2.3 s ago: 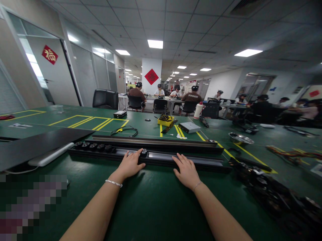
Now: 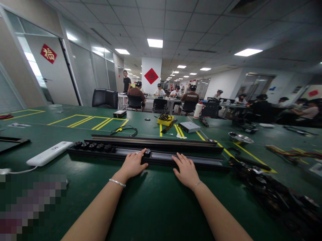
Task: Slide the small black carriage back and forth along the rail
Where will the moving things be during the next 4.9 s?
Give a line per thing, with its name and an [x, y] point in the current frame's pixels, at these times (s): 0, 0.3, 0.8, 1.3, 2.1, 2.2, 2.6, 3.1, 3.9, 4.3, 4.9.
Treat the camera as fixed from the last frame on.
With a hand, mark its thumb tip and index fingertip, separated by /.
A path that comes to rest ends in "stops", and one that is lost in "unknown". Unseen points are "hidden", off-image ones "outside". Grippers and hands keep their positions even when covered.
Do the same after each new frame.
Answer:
left hand: [147, 164]/[145, 149] [147, 164]/[145, 149] [147, 164]/[145, 149] [147, 164]/[146, 149] [147, 164]/[147, 149] [147, 164]/[147, 149] [147, 163]/[147, 150] [146, 162]/[146, 152] [146, 163]/[148, 154] stops

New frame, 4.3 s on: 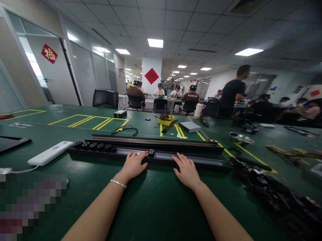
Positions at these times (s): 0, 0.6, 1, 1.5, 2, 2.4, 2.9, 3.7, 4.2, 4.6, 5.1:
small black carriage: [151, 153] [153, 153] [153, 153] [154, 153] [153, 153] [155, 153] [156, 154] [157, 154] stops
left hand: [146, 163]/[149, 154] [147, 164]/[150, 155] [148, 165]/[150, 155] [148, 166]/[151, 155] [149, 167]/[151, 155] [150, 167]/[152, 155] [151, 167]/[153, 155] [153, 169]/[155, 155] stops

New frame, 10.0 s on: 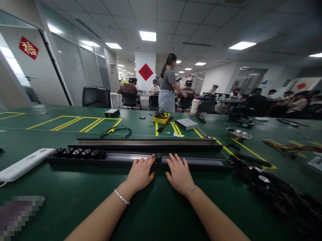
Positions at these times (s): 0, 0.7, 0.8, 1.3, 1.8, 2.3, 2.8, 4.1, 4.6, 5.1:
small black carriage: [158, 157] [159, 157] [159, 157] [159, 157] [159, 157] [160, 157] [163, 157] [163, 158] [166, 158] [168, 158]

